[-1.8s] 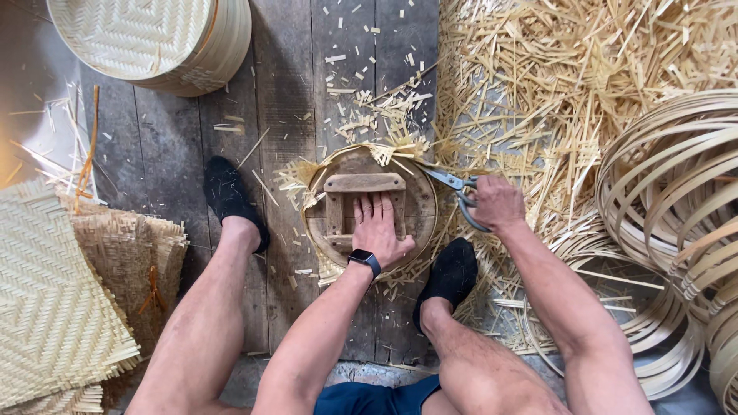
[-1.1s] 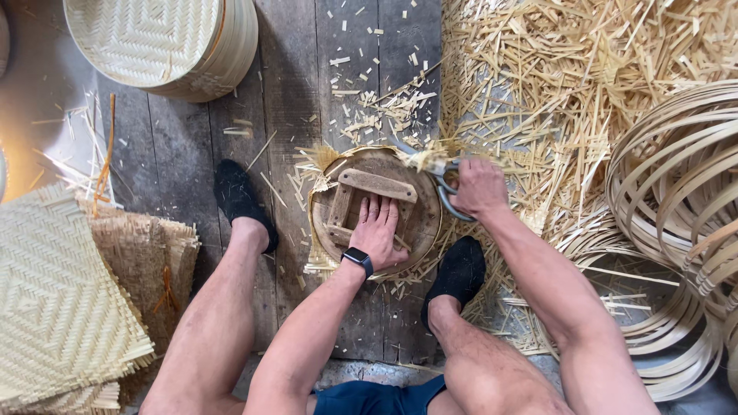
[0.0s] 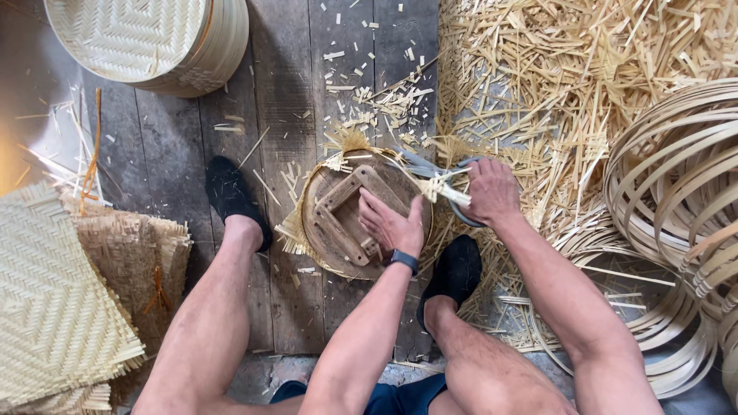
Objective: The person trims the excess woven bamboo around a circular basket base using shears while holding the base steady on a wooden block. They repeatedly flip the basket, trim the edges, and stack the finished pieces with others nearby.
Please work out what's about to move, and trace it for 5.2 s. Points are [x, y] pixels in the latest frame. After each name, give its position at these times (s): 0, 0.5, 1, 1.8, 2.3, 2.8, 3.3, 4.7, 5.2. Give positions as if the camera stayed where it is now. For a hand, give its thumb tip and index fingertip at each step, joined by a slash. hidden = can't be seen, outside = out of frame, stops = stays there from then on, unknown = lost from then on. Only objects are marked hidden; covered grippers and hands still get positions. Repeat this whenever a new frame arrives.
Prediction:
grey metal shears: [444, 179] [461, 183] [464, 182] [450, 171] [444, 165] [457, 172] [457, 172] [546, 143] [530, 163]
left hand: [418, 198]/[358, 191] [416, 232]/[385, 191] [404, 247]/[394, 198] [374, 254]/[403, 214] [417, 229]/[385, 188] [408, 254]/[400, 202] [389, 263]/[400, 212] [387, 195]/[384, 203] [407, 157]/[403, 152]
right hand: [461, 197]/[477, 172] [466, 188]/[486, 186] [477, 184]/[487, 182] [465, 187]/[479, 176] [469, 158]/[465, 173] [463, 182]/[488, 181] [469, 174]/[485, 177] [518, 163]/[531, 178] [432, 211]/[434, 212]

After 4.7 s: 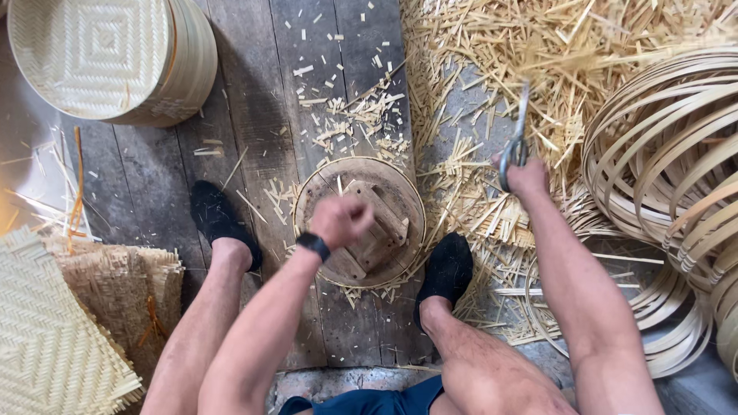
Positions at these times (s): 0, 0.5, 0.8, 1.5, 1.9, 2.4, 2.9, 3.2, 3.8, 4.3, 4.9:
grey metal shears: [518, 141] [505, 162] stops
round wooden block: [359, 222] [364, 230] [365, 229] [366, 226] [371, 217] [367, 196] [355, 196] [403, 202] [392, 203] [385, 200] [375, 195]
round woven bamboo basket: [359, 222] [364, 230] [365, 229] [364, 226] [368, 217] [365, 198] [343, 203] [355, 200] [307, 187] [351, 196] [201, 51]
left hand: [369, 207]/[367, 215] [386, 167]/[382, 161] [386, 164]/[379, 158] [305, 206]/[300, 211] [313, 233]/[315, 241] [358, 261]/[347, 263] [332, 247]/[306, 238] [331, 249]/[316, 206] [207, 175]/[235, 185] [410, 209]/[387, 182] [228, 146]/[237, 130]
right hand: [497, 161]/[512, 174] [417, 217]/[421, 218] [422, 215]/[427, 215] [425, 227]/[429, 229] [430, 215]/[433, 213] [428, 220]/[430, 220] [375, 214]/[382, 187] [447, 187]/[412, 179] [451, 207]/[420, 202] [446, 236]/[438, 242] [442, 238]/[443, 242]

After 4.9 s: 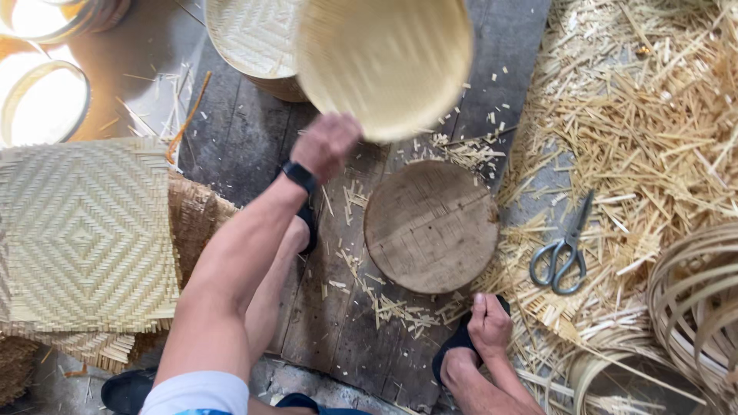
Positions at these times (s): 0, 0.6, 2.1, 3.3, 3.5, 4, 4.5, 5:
round woven bamboo basket: [384, 58] [272, 7] [270, 56] stops
square woven bamboo mat: [83, 236] [83, 236] [55, 244] [341, 161] [436, 238] [436, 228] [458, 227] [433, 233]
left hand: [340, 136]/[355, 127] [289, 80]/[299, 65] [102, 250]/[98, 244] [308, 284]/[312, 281] [410, 318]/[421, 300] [368, 227]/[358, 225] [427, 278]/[426, 272] [367, 232]/[355, 224]
right hand: [480, 295]/[476, 299] [475, 294]/[475, 296] [477, 294]/[478, 298] [519, 272]/[497, 265] [518, 264]/[509, 256] [493, 259]/[511, 249] [427, 273]/[436, 244] [426, 275]/[433, 242]

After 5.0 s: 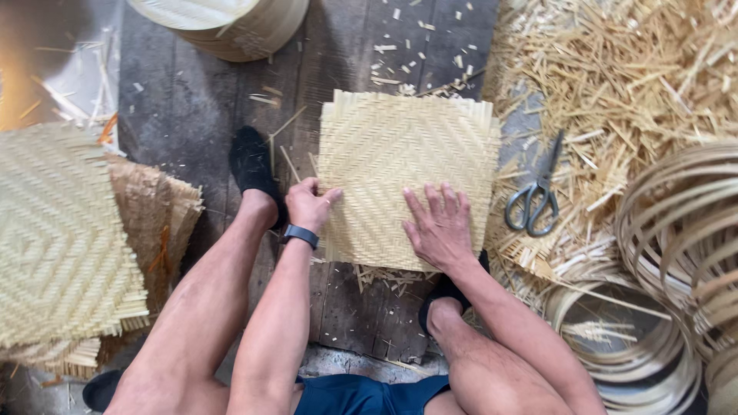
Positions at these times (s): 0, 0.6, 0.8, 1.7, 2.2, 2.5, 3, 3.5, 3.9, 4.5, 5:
thin bamboo hoop: hidden hidden hidden hidden [469, 144] [457, 162] [435, 199] [434, 170] [415, 168] stops
left hand: [338, 190]/[324, 183] [333, 160]/[292, 141] [323, 144]/[287, 127] [544, 259]/[558, 216] [294, 134]/[347, 146] [308, 125]/[328, 150] [306, 126]/[313, 157] [300, 125]/[307, 154] [337, 165]/[332, 147] [343, 175]/[337, 166] [345, 173]/[340, 161]
right hand: [404, 225]/[407, 190] outside outside unknown

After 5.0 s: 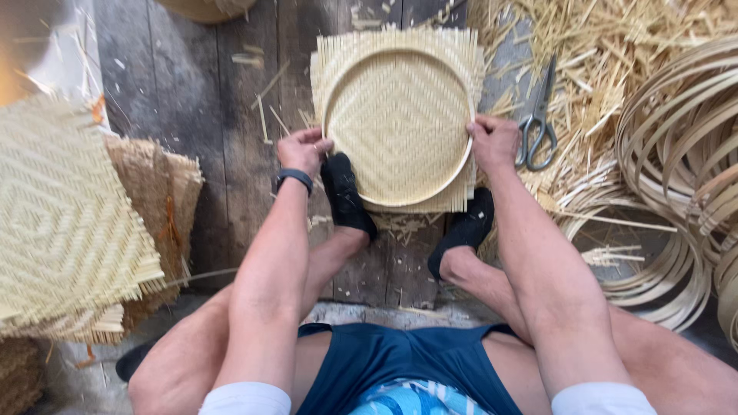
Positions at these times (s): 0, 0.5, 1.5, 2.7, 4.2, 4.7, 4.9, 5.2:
round wooden block: hidden hidden hidden hidden hidden [392, 131] [389, 141] [392, 149]
square woven bamboo mat: [398, 123] [398, 123] [403, 128] [392, 149] [384, 140] [392, 130] [389, 140] [393, 147]
thin bamboo hoop: [399, 127] [396, 133] [404, 130] [392, 153] [384, 140] [392, 135] [389, 144] [392, 150]
left hand: [327, 142]/[320, 131] [328, 142]/[323, 133] [400, 46]/[394, 56] [357, 67]/[348, 86] [300, 121]/[315, 131] [280, 102]/[323, 105] [310, 112]/[312, 113] [381, 157]/[335, 131]
right hand: [470, 126]/[472, 116] [467, 129]/[471, 121] [424, 55]/[424, 51] [449, 82]/[444, 103] [456, 129]/[456, 138] [483, 114]/[474, 125] [466, 130]/[462, 126] [408, 146]/[414, 105]

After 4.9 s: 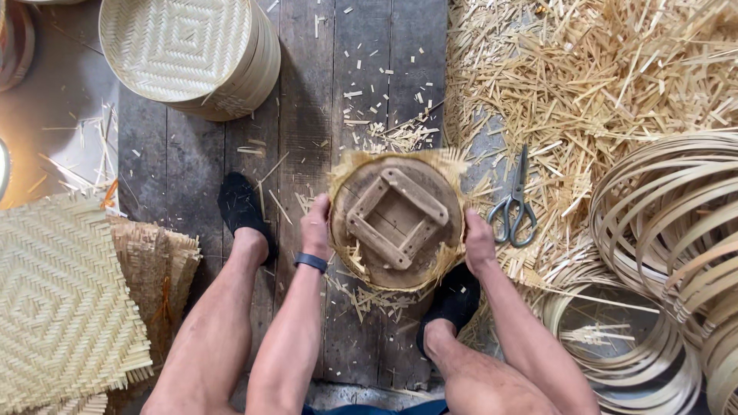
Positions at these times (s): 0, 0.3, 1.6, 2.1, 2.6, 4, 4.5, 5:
grey metal shears: [517, 201] [517, 201] [487, 238] [474, 214] [464, 197] [452, 190] [446, 190] [445, 192]
round wooden block: [395, 219] [398, 227] [392, 215] [394, 216] [393, 221] [391, 225] [388, 230] [386, 231]
square woven bamboo mat: [395, 219] [398, 227] [394, 215] [395, 216] [393, 221] [391, 225] [388, 230] [383, 231]
left hand: [322, 197]/[324, 193] [388, 234]/[345, 212] [422, 248]/[426, 202] [421, 249]/[428, 202] [409, 258]/[430, 219] [417, 272]/[410, 223] [394, 281]/[407, 237] [425, 242]/[390, 202]
right hand: [469, 209]/[465, 201] [414, 223]/[418, 187] [478, 254]/[493, 243] [473, 224]/[491, 223] [467, 214]/[484, 210] [460, 207]/[477, 197] stops

